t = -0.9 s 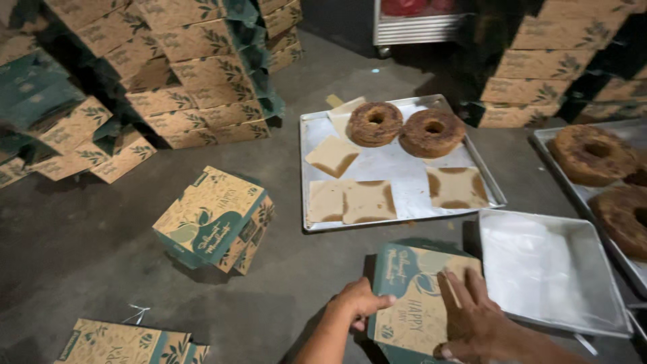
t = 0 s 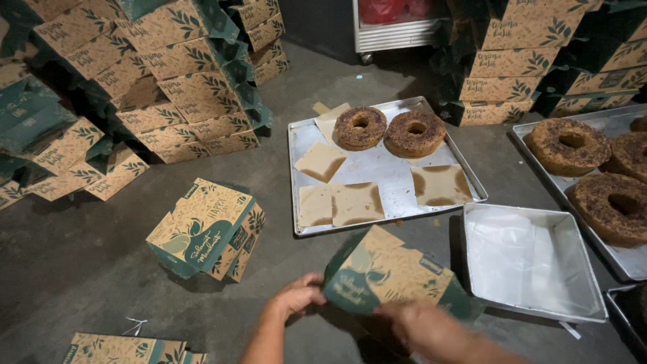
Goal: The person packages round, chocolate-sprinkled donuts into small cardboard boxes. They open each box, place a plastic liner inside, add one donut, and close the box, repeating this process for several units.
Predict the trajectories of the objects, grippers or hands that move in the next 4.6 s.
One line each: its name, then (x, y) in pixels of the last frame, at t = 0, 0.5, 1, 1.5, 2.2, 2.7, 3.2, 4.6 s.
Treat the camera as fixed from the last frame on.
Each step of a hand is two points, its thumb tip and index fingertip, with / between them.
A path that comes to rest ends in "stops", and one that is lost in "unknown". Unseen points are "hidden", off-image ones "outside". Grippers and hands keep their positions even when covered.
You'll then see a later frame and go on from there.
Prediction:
printed cardboard donut box: (396, 281) (392, 280) (379, 291) (388, 291) (396, 305) stops
translucent plastic liner: (516, 259) (516, 259) (516, 259) (511, 265) (407, 313) (401, 347) (392, 355) hidden
chocolate-sprinkled donut: (416, 133) (416, 133) (416, 133) (416, 133) (416, 133) (416, 133) (416, 133) (395, 173)
left hand: (326, 302)/(330, 283) (354, 280)/(355, 260) (343, 303)/(336, 278) (365, 312)/(344, 313) (371, 325)/(372, 308) (385, 329)/(392, 313) outside/(378, 330) (391, 203)/(383, 202)
right hand: (405, 330)/(379, 304) (418, 231)/(420, 179) (433, 248)/(424, 234) (508, 245)/(498, 237) (432, 331)/(409, 296) outside/(408, 353) (413, 358)/(395, 338) (385, 190)/(384, 149)

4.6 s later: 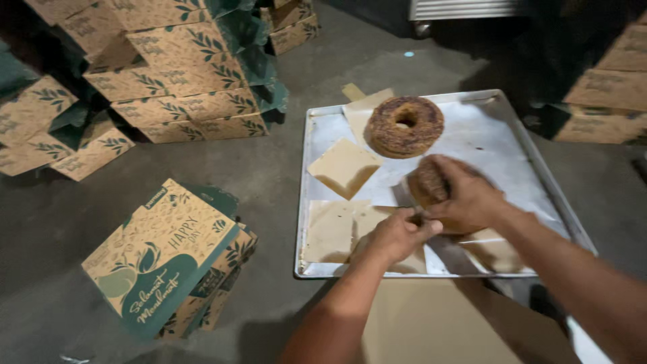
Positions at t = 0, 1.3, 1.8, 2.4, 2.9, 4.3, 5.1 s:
printed cardboard donut box: (455, 329) (438, 356) (430, 357) outside (367, 330) (402, 332) (441, 333)
chocolate-sprinkled donut: (448, 192) outside outside hidden hidden hidden hidden
grease-stained paper square: (406, 202) (385, 219) stops
left hand: (436, 232)/(422, 225) (371, 294)/(356, 281) (342, 315)/(348, 291) outside/(350, 337) (337, 318)/(311, 286) (359, 332)/(342, 313) (365, 345)/(360, 317)
right hand: (429, 213)/(435, 155) outside (584, 343)/(543, 357) outside outside/(445, 337) (471, 363)/(474, 334) outside

